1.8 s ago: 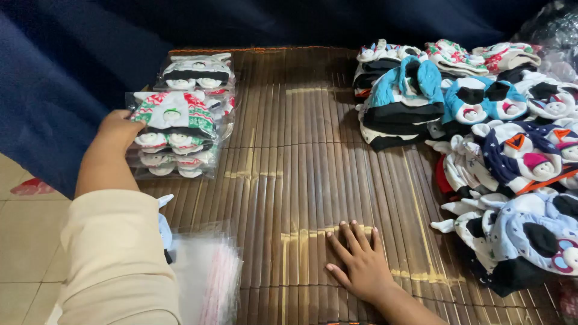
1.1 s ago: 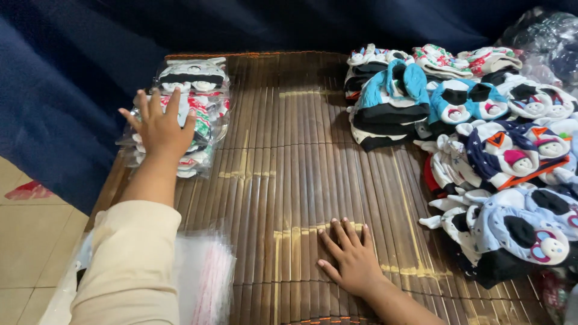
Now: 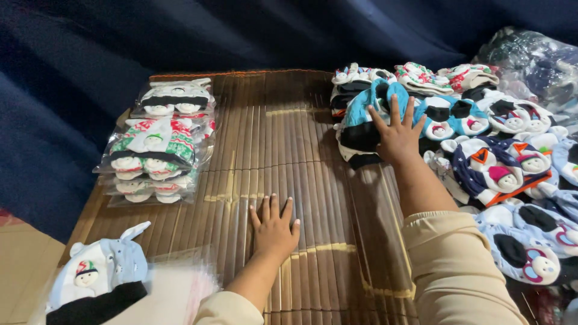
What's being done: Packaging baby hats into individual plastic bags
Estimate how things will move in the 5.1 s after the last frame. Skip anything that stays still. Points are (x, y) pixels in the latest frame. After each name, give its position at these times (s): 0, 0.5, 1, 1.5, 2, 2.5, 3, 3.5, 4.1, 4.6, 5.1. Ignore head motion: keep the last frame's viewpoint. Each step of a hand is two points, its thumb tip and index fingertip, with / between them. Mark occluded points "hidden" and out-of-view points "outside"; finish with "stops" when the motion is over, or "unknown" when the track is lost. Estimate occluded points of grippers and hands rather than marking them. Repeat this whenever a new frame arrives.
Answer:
turquoise and white baby hat: (364, 114) (370, 106) (380, 93) (381, 73) (287, 208) (285, 266) (295, 267) stops
turquoise baby bootie: (398, 94) (399, 93) (373, 120) (343, 151) (307, 189) (313, 244) (321, 238) (341, 235) (341, 229) (347, 231) (348, 243)
turquoise baby bootie: (379, 96) (383, 91) (353, 122) (321, 155) (284, 192) (287, 231) (287, 225) (282, 222) (252, 234) (248, 237) (237, 243)
left hand: (297, 223)/(289, 201) (298, 223)/(291, 201) (297, 222)/(290, 200) (296, 220)/(287, 197) (278, 215)/(266, 198) (253, 215)/(260, 216) (297, 243)/(293, 228) (286, 237)/(286, 225) (248, 259)/(245, 238) (246, 262)/(243, 244) (238, 262)/(241, 251)
right hand: (381, 147)/(372, 108) (387, 122)/(379, 107) (399, 96)/(396, 88) (406, 77)/(402, 63) (303, 214)/(297, 198) (290, 297)/(290, 261) (328, 238)/(331, 230) (357, 238)/(350, 219) (350, 232)/(359, 218) (357, 232)/(365, 221) (347, 231)/(339, 215)

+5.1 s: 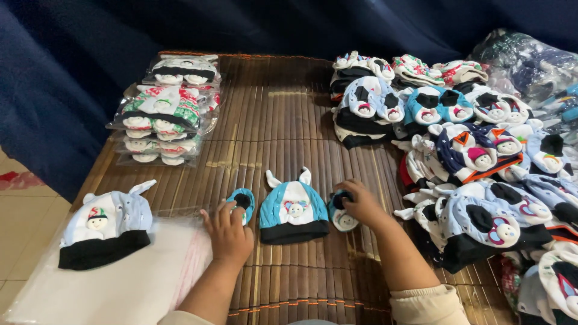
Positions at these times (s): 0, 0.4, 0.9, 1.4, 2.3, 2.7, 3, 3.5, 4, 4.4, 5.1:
turquoise and white baby hat: (294, 211) (294, 211) (294, 211) (294, 211) (297, 205) (299, 206) (302, 203) (300, 201) (301, 201) (301, 201) (296, 199)
turquoise baby bootie: (342, 211) (340, 208) (340, 206) (358, 209) (297, 234) (298, 238) (308, 231) (308, 235) (317, 226) stops
turquoise baby bootie: (240, 205) (236, 210) (236, 210) (236, 210) (236, 210) (236, 210) (236, 210) (236, 210) (234, 207) (240, 194) (301, 205)
left hand: (241, 223)/(244, 212) (279, 236)/(278, 218) (306, 230)/(307, 199) (293, 222)/(295, 202) (285, 218)/(290, 201) (288, 218)/(292, 198) (292, 223)/(297, 200) (295, 229)/(304, 205) (296, 227)/(308, 204) (298, 231)/(302, 214) (283, 211)/(281, 208)
right hand: (342, 203)/(335, 188) (333, 236)/(337, 202) (343, 236)/(339, 205) (376, 213)/(373, 198) (302, 255)/(292, 238) (299, 257)/(292, 234) (310, 245)/(308, 222) (309, 236)/(309, 222) (235, 241)/(223, 211) (244, 202)/(241, 185) (305, 224)/(300, 202)

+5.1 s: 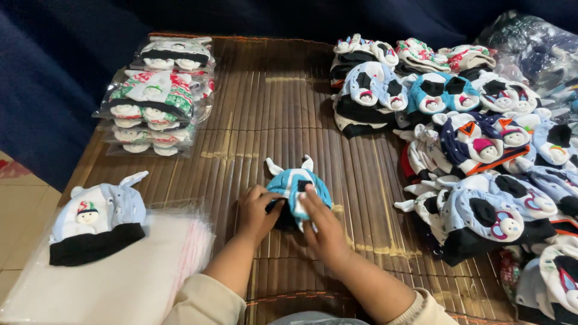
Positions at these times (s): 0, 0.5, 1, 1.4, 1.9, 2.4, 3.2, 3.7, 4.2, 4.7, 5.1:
turquoise baby bootie: (301, 199) (286, 215) (282, 220) (279, 223) (284, 226) stops
left hand: (283, 203)/(281, 200) (279, 197)/(281, 192) (286, 202)/(288, 194) (281, 207)/(284, 201) (274, 214)/(278, 207) (270, 215)/(274, 211) (291, 197)/(292, 179) (292, 208)/(290, 179) (291, 206)/(287, 179) (197, 263)/(177, 223) (182, 258)/(179, 230)
right hand: (305, 217)/(300, 195) (290, 235)/(280, 214) (284, 225)/(280, 211) (284, 228)/(282, 214) (301, 225)/(295, 216) (326, 217)/(325, 212) (310, 194)/(308, 185) (297, 206)/(299, 182) (293, 205)/(300, 180) stops

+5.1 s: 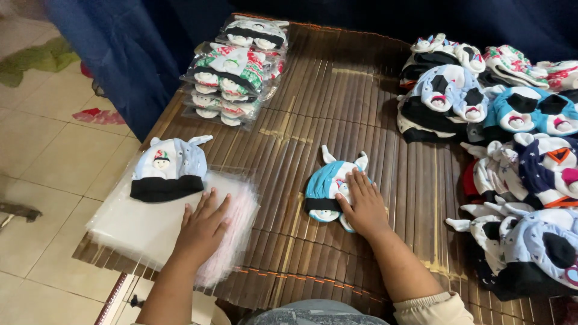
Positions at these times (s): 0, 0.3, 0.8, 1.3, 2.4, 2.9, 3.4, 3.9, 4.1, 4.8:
turquoise and white baby hat: (333, 188) (333, 188) (333, 188) (333, 188) (333, 188) (345, 187) (374, 196) (383, 199) stops
turquoise baby bootie: (348, 223) (348, 223) (348, 223) (348, 223) hidden (356, 223) (392, 227) (400, 233) stops
turquoise baby bootie: (323, 214) (323, 214) (323, 214) (323, 214) (323, 214) (322, 215) (358, 228) (365, 231) stops
clear plastic bag: hidden hidden (212, 228) (219, 226) (280, 222) (275, 205) (281, 198) (289, 194) (290, 193) (294, 186)
left hand: (226, 223)/(228, 197) (227, 216)/(230, 191) (240, 222)/(231, 192) (215, 198)/(214, 184) (291, 218)/(276, 198) (302, 204)/(291, 181) (316, 207)/(309, 182) (314, 221)/(322, 184) (310, 225)/(325, 189) (341, 217)/(375, 208)
right hand: (339, 197)/(351, 173) (320, 189)/(337, 164) (242, 214)/(230, 197) (251, 208)/(239, 206) (333, 209)/(330, 204) (354, 201)/(375, 205) (390, 204)/(405, 198) (394, 207)/(411, 201) (388, 208)/(410, 205) (386, 211)/(409, 210)

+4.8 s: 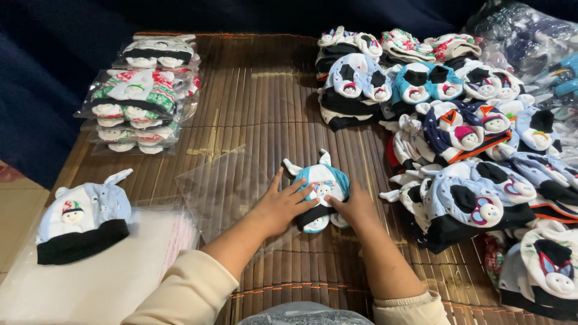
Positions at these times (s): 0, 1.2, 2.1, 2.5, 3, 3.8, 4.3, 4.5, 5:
turquoise and white baby hat: (321, 190) (311, 185) (309, 194) (313, 198) (309, 194) stops
clear plastic bag: (235, 199) (235, 199) (235, 199) (235, 199) (235, 199) (237, 197) (231, 185) (231, 184) (232, 176)
left hand: (286, 216)/(315, 199) (313, 217)/(310, 208) (302, 202)/(305, 178) (320, 179)/(313, 172) (306, 180)/(301, 160) (258, 252)/(252, 234) (252, 238)/(246, 223) (248, 230)/(244, 221) (239, 220)/(245, 210)
right hand: (327, 199)/(349, 194) (322, 208)/(313, 191) (321, 227)/(305, 207) (323, 229)/(304, 209) (321, 226)/(306, 206) (325, 226)/(309, 204) (323, 226)/(309, 202) (323, 225)/(310, 201) (324, 222)/(314, 199)

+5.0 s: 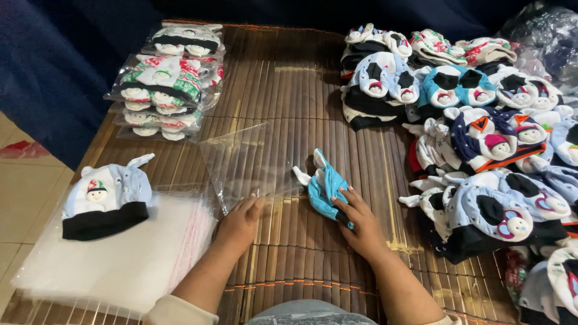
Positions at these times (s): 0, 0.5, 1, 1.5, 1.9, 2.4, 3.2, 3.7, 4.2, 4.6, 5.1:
turquoise and white baby hat: (328, 191) (327, 191) (337, 192) (332, 227) (322, 222) (327, 209) (312, 211) (306, 213) (314, 197) (305, 187) (306, 185)
clear plastic bag: (249, 169) (248, 167) (252, 165) (253, 157) (255, 159) (264, 163) (256, 165) (256, 164) (289, 170) (292, 175) (297, 178)
left hand: (254, 213)/(261, 204) (265, 219)/(270, 199) (253, 211)/(259, 184) (269, 197)/(275, 182) (270, 199)/(274, 179) (284, 205)/(287, 185) (270, 198)/(272, 193) (283, 202)/(285, 176) (318, 212)/(322, 185) (336, 226)/(343, 198) (328, 222)/(333, 194)
right hand: (340, 221)/(331, 198) (340, 222)/(330, 198) (350, 220)/(345, 193) (363, 259)/(345, 225) (342, 241)/(333, 213) (343, 224)/(344, 197) (324, 231)/(327, 205) (320, 238)/(319, 208) (326, 237)/(328, 206) (319, 220)/(325, 195) (321, 237)/(325, 214)

